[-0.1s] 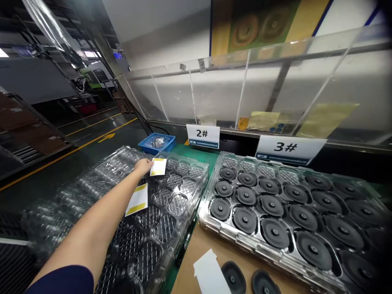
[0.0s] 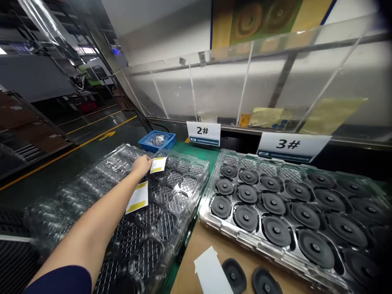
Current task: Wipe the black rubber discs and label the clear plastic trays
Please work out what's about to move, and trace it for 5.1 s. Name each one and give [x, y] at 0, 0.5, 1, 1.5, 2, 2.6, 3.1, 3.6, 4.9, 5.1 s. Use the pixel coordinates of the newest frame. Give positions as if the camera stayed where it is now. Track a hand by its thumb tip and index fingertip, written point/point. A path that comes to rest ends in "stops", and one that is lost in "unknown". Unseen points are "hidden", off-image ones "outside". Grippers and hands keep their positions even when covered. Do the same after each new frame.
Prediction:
white label with yellow adhesive strips: [213, 273] [213, 273] [211, 281] [211, 280] [212, 290] outside outside outside outside outside

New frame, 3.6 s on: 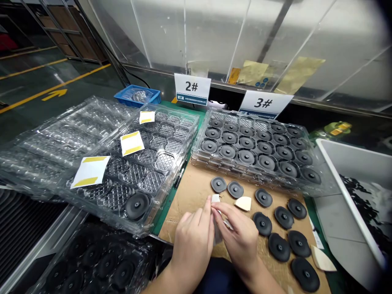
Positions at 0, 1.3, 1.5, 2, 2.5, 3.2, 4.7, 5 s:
white label with yellow adhesive strips: [216, 217] [214, 228] [219, 235] [212, 229] [211, 229] [212, 229] [213, 232] [213, 239]
left hand: [210, 218]/[213, 200] [210, 220]/[217, 204] [211, 218]/[217, 210] [206, 223]/[215, 211] [208, 228]/[216, 214] [209, 227]/[217, 214] stops
right hand: [217, 215]/[211, 208] [218, 212]/[216, 213] [216, 213]/[215, 215] [217, 216]/[213, 216] [215, 216]/[213, 219] [217, 217]/[213, 219] [217, 217]/[216, 222] [216, 218]/[216, 222]

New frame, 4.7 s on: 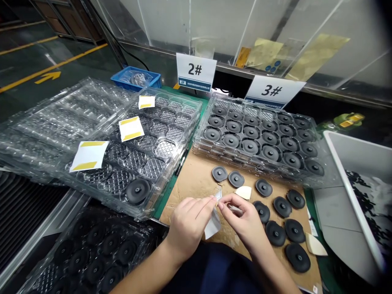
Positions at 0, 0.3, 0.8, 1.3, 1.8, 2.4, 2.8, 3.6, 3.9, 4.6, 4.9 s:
white label with yellow adhesive strips: [214, 218] [213, 224] [210, 219] [214, 204] [204, 203] [213, 202] [220, 205] [222, 190] [222, 189] [216, 185] [216, 187]
left hand: [212, 212]/[220, 201] [211, 210]/[218, 203] [206, 205]/[210, 200] [204, 207]/[205, 195] [195, 195]/[199, 193] [201, 203]/[203, 192] [201, 205]/[203, 210] [205, 206]/[209, 205] [206, 207]/[212, 204] [204, 209]/[212, 199] [206, 209]/[213, 200]
right hand: [218, 203]/[218, 208] [217, 204]/[217, 209] [225, 200]/[224, 199] [223, 199]/[219, 203] [218, 204]/[214, 201] [227, 196]/[224, 199] [232, 197]/[228, 201] [221, 209]/[212, 200] [217, 207]/[209, 199] [217, 202]/[211, 200] [216, 203]/[213, 202]

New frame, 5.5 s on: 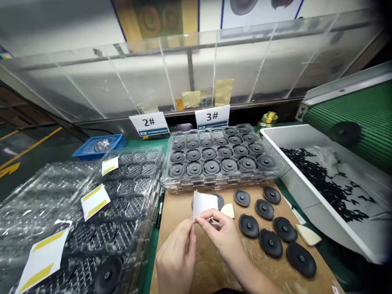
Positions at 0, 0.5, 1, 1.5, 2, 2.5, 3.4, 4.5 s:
white label with yellow adhesive strips: [205, 205] [236, 199] [245, 204] [245, 225] [245, 245] [255, 251] [256, 255] [245, 245]
left hand: [193, 233]/[195, 222] [227, 219]/[230, 210] [238, 222]/[242, 218] [230, 238]/[234, 235] [235, 269]/[240, 261] [242, 280]/[246, 267] [240, 276]/[245, 268] [235, 275]/[242, 265]
right hand: [198, 219]/[198, 223] [231, 211]/[227, 214] [245, 217]/[242, 219] [237, 231]/[234, 235] [243, 262]/[236, 263] [250, 270]/[244, 273] [250, 270]/[244, 273] [246, 269]/[240, 267]

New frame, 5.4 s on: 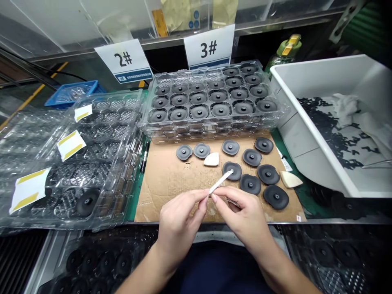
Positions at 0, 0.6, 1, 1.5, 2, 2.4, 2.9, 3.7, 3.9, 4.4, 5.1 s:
white label with yellow adhesive strips: [220, 182] [220, 183] [219, 184] [221, 182] [220, 180] [217, 186] [206, 205] [195, 209] [189, 207] [187, 204] [190, 217]
thin white backing strip: hidden hidden hidden hidden hidden hidden hidden [227, 186] [236, 181] hidden hidden
left hand: [205, 202]/[212, 195] [204, 204]/[211, 197] [204, 204]/[210, 199] [204, 200]/[208, 197] [204, 200]/[208, 196] [202, 202]/[206, 201] [204, 218]/[201, 186] [190, 198]/[199, 198] [185, 197]/[194, 195] [186, 197]/[194, 193] [190, 202]/[201, 203]
right hand: [216, 198]/[208, 197] [215, 198]/[207, 197] [214, 201]/[205, 203] [214, 198]/[208, 200] [209, 195]/[210, 199] [211, 196]/[215, 202] [206, 197]/[209, 201] [230, 177]/[238, 182] [241, 168]/[245, 168] [191, 202]/[179, 195] [197, 207]/[183, 197]

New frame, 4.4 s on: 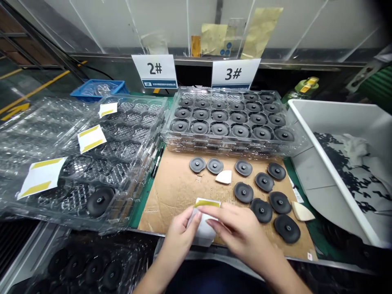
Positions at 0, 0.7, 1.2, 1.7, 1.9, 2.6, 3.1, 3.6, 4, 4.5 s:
white label with yellow adhesive strips: [206, 223] [207, 237] [207, 230] [205, 212] [206, 212] [206, 214] [197, 206] [220, 197] [217, 192] [212, 191]
left hand: [203, 214]/[209, 210] [209, 221]/[217, 223] [205, 215]/[211, 214] [202, 209]/[203, 200] [203, 212]/[204, 202] [202, 212]/[203, 201] [194, 203]/[192, 193] [215, 218]/[215, 220] [208, 216]/[213, 217] [206, 216]/[207, 221]
right hand: [213, 222]/[200, 211] [214, 227]/[201, 214] [243, 208]/[234, 204] [223, 210]/[220, 193] [225, 211]/[221, 195] [223, 207]/[221, 193] [217, 212]/[212, 211] [235, 199]/[231, 198] [233, 197]/[229, 196] [230, 207]/[224, 199]

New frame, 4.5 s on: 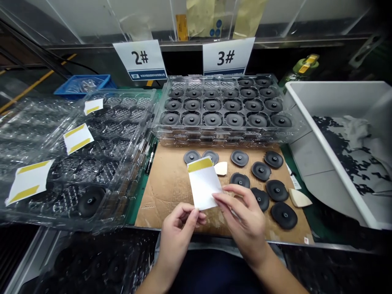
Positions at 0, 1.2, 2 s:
white label with yellow adhesive strips: [205, 185] [203, 191] [202, 195]
left hand: [199, 210]/[200, 216] [203, 217]/[208, 213] [203, 219]/[208, 214]
right hand: [223, 200]/[217, 192] [210, 214]/[203, 210] [212, 213]/[206, 211]

